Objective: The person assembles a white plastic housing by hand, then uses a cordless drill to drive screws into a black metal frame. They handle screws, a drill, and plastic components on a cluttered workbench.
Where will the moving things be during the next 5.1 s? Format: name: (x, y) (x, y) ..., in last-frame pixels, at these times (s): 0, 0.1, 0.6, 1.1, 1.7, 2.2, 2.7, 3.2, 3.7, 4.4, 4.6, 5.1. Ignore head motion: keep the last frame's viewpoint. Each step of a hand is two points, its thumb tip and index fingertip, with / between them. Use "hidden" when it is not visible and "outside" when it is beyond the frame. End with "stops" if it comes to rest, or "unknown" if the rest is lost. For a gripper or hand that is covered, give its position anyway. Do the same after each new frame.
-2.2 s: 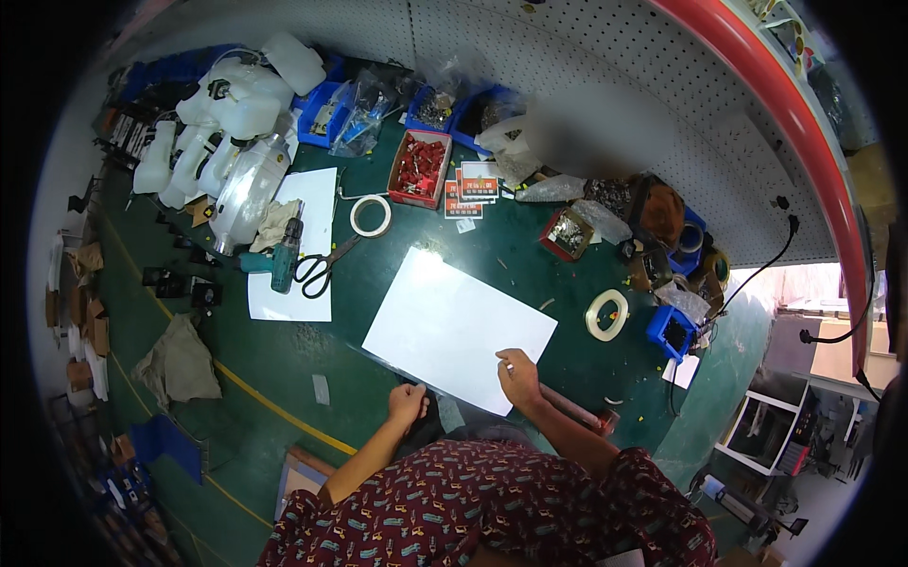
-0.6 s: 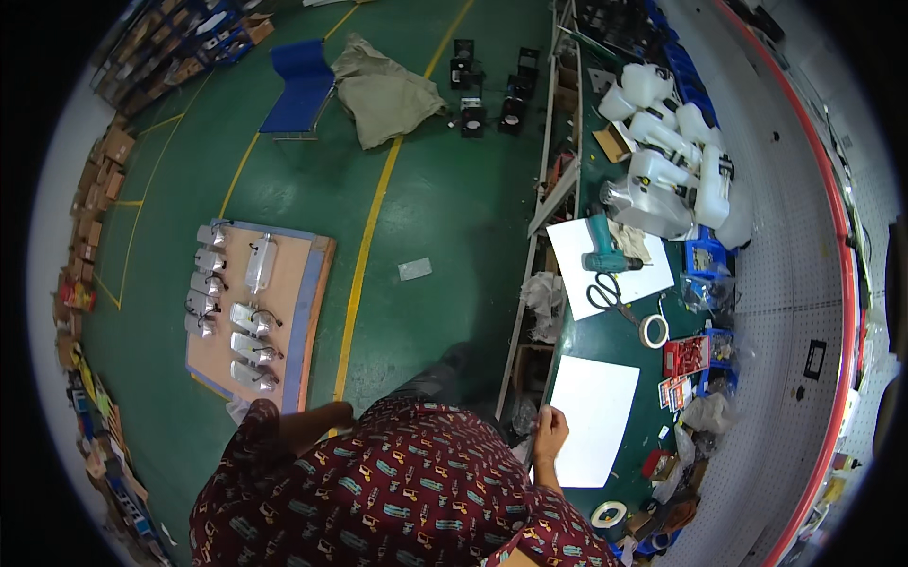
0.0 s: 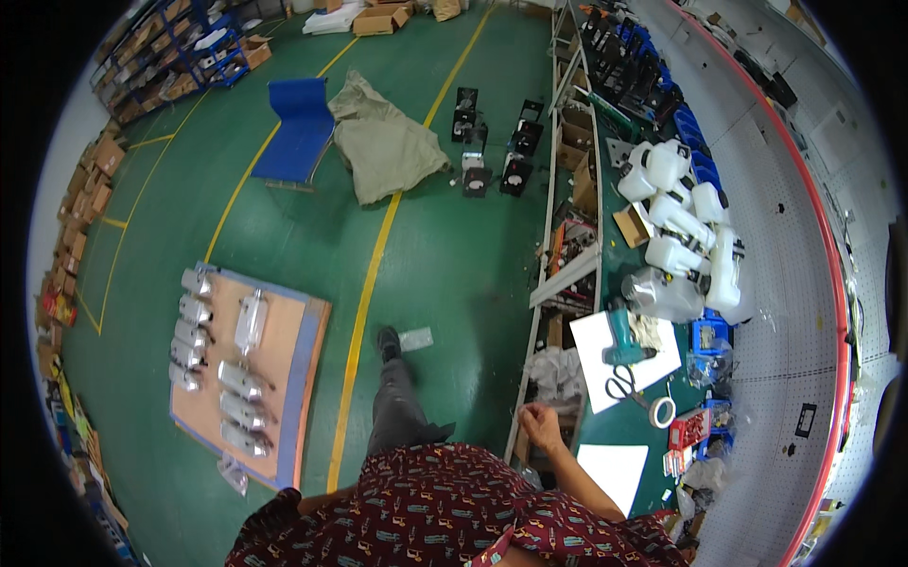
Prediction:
metal frame with wires: (475, 173) (475, 173) (475, 173) (475, 173) (473, 172) (487, 172) (484, 197) (520, 329) (522, 370) (487, 222) (482, 196) (476, 147)
black metal panel with cutout: hidden hidden (473, 138) (473, 138) (476, 137) (491, 124) (495, 127) (523, 234) (572, 294) (508, 142) (488, 124) (481, 91)
left hand: (344, 472)/(342, 474) (340, 457)/(338, 459) (314, 317)/(313, 321) (332, 285)/(328, 295) (341, 248)/(335, 258) (326, 226)/(316, 233) (459, 197)/(464, 203) (496, 318)/(507, 320) (509, 353)/(521, 355) (477, 220)/(487, 225) (471, 201)/(478, 205) (462, 148)/(466, 152)
right hand: (521, 409)/(520, 414) (510, 403)/(510, 407) (491, 306)/(489, 313) (470, 195)/(468, 206) (472, 198)/(473, 203) (492, 212)/(493, 218) (518, 258)/(510, 271) (543, 458)/(545, 452) (505, 434)/(526, 438) (497, 288)/(514, 287) (495, 251)/(509, 249) (497, 187)/(503, 185)

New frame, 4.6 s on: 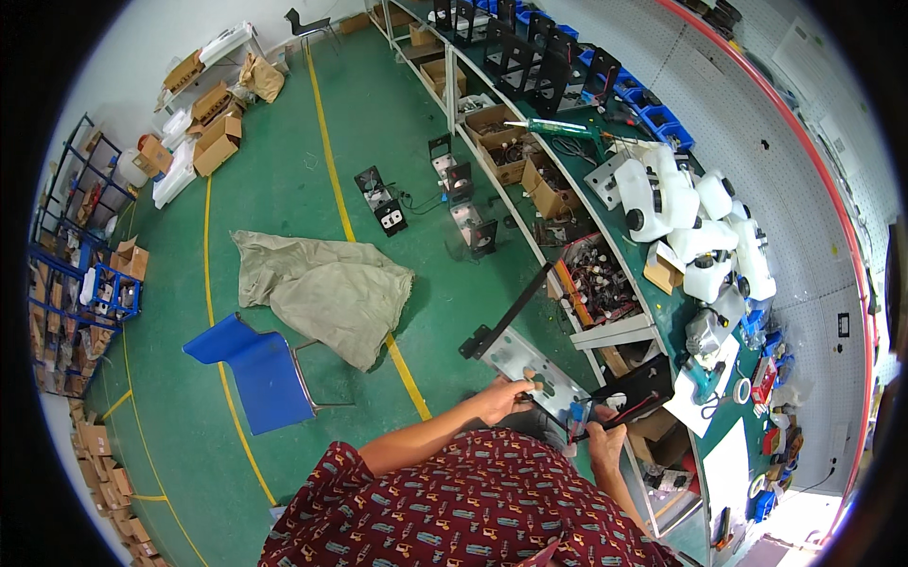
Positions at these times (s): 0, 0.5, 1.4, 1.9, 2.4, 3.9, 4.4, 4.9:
metal frame with wires: (543, 380) (474, 285) (397, 185) (400, 169) (434, 190) (590, 395) (693, 493) (769, 474)
black metal panel with cutout: (508, 315) (430, 228) (365, 148) (376, 134) (422, 145) (673, 391) (749, 483) (797, 469)
left hand: (531, 385)/(534, 376) (461, 311)/(462, 305) (389, 227)/(397, 227) (398, 206)/(405, 208) (431, 227)/(435, 231) (598, 383)/(598, 379) (689, 474)/(696, 462) (740, 475)/(745, 461)
right hand: (592, 424)/(598, 408) (528, 332)/(530, 321) (450, 240)/(454, 236) (455, 221)/(459, 218) (478, 252)/(483, 250) (536, 427)/(541, 432) (634, 503)/(636, 503) (711, 508)/(706, 506)

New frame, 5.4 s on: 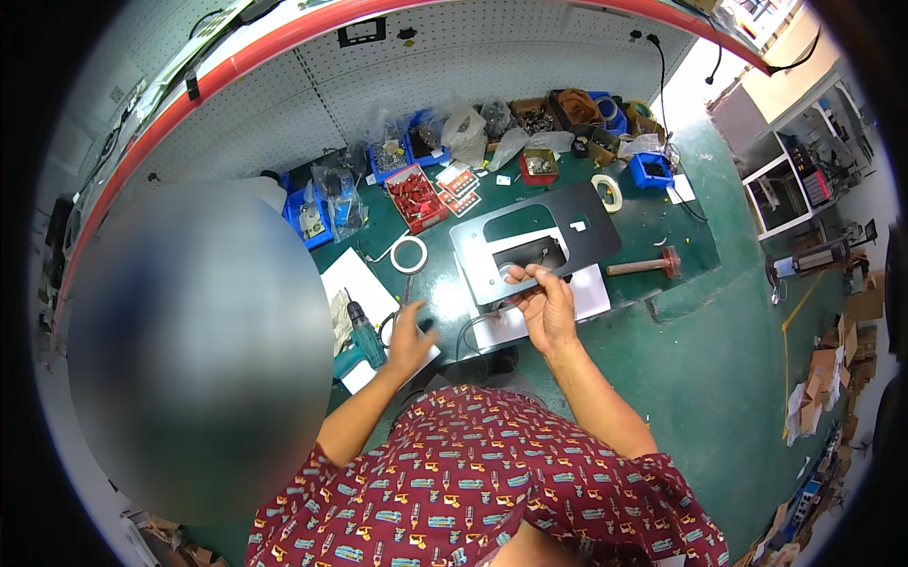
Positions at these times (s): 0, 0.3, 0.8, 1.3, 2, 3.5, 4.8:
teal cordless drill: (363, 339) (366, 339) (370, 335) (366, 308) (415, 299) (400, 234) (404, 228)
metal frame with wires: (514, 276) (514, 274) (494, 281) (516, 302) (532, 290) (568, 293) (542, 297)
black metal panel with cutout: (536, 241) (533, 245) (545, 240) (531, 240) (536, 240) (558, 238) (535, 240)
left hand: (435, 336)/(422, 303) (364, 361)/(354, 329) (366, 359)/(352, 326) (370, 347)/(371, 317) (415, 336)/(424, 308) (408, 291)/(402, 265) (404, 274)/(410, 243)
right hand: (538, 271)/(528, 267) (527, 278)/(513, 275) (543, 272)/(526, 270) (507, 282)/(501, 274) (505, 284)/(495, 278) (534, 248)/(515, 244) (473, 263)/(491, 267)

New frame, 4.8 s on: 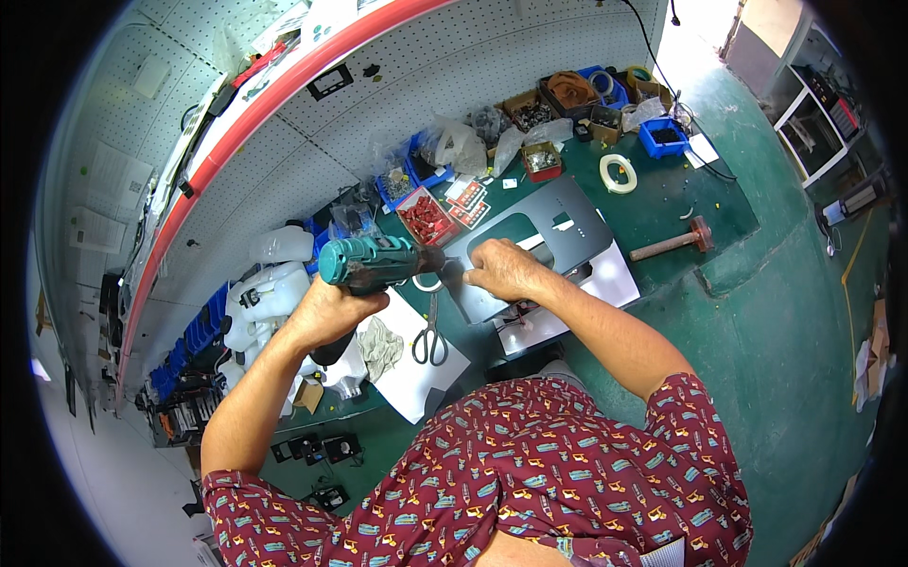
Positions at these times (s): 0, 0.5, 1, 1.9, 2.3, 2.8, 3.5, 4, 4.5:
teal cordless drill: (372, 265) (393, 234) (365, 256) (439, 332) (396, 351) stops
metal frame with wires: (528, 305) (533, 299) (525, 300) (522, 295) (528, 293) (556, 262) stops
black metal panel with cutout: (528, 244) (531, 245) (531, 247) (543, 244) (545, 243) (549, 243) (429, 202) (430, 278) (460, 323)
left hand: (384, 303)/(388, 274) (383, 275)/(394, 246) (386, 287)/(393, 255) (444, 345)/(432, 321) (466, 260)/(462, 247) (473, 226)/(467, 237) (398, 191)/(409, 200) (413, 313)/(424, 308) (489, 371)/(498, 377)
right hand: (468, 278)/(488, 278) (469, 280)/(482, 277) (473, 277)/(495, 278) (496, 280)/(520, 277) (499, 281)/(520, 281) (503, 285)/(527, 277) (470, 173)/(482, 184) (502, 260)/(512, 243) (499, 281)/(487, 267)

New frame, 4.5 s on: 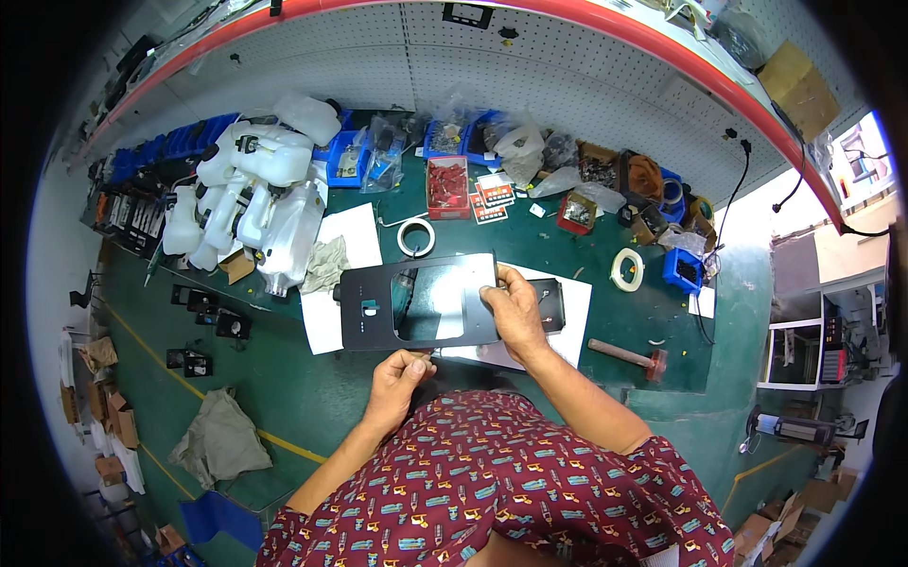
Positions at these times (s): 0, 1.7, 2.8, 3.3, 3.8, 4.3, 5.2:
small screw: hidden (454, 279) (472, 271) stops
left hand: (419, 360)/(421, 369) (449, 289)/(454, 282) (464, 282)/(457, 277) (466, 280)/(456, 275) (464, 281)/(463, 274) (465, 282)/(466, 272) (405, 228)/(408, 211)
right hand: (481, 291)/(478, 272) (480, 300)/(473, 285) (476, 300)/(470, 288) (477, 300)/(468, 289) (479, 299)/(470, 289) stops

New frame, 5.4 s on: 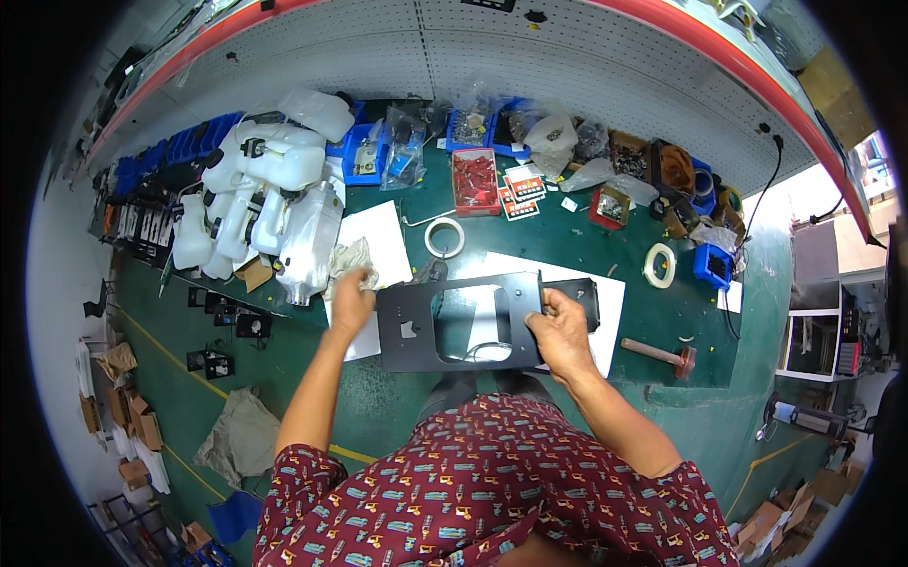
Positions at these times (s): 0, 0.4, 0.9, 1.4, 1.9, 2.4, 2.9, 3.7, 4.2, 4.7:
teal cordless drill: (434, 275) (434, 275) (379, 302) (777, 429) (731, 409) (749, 407) (755, 389) (653, 358) (551, 419) (555, 496)
black metal panel with cutout: (461, 322) (462, 317) (489, 329) (499, 331) (500, 332) (506, 333) (504, 336) (501, 342) (505, 353) (505, 353)
small screw: hidden hidden hidden hidden hidden hidden hidden hidden (548, 300) (579, 299)
left hand: (370, 285)/(368, 273) (426, 318)/(428, 298) (319, 300)/(320, 267) (421, 335)/(408, 301) (432, 340)/(424, 308) (438, 339)/(434, 303) (459, 319)/(470, 289) (490, 328)/(504, 293) (445, 351)/(437, 315) (449, 381)/(444, 351)
right hand: (526, 316)/(520, 299) (533, 318)/(526, 300) (525, 312)/(515, 299) (517, 311)/(508, 297) (518, 312)/(508, 297) (519, 311)/(510, 298) (515, 308)/(505, 296) (520, 312)/(510, 304) (566, 295)/(557, 288) (591, 292)/(573, 288)

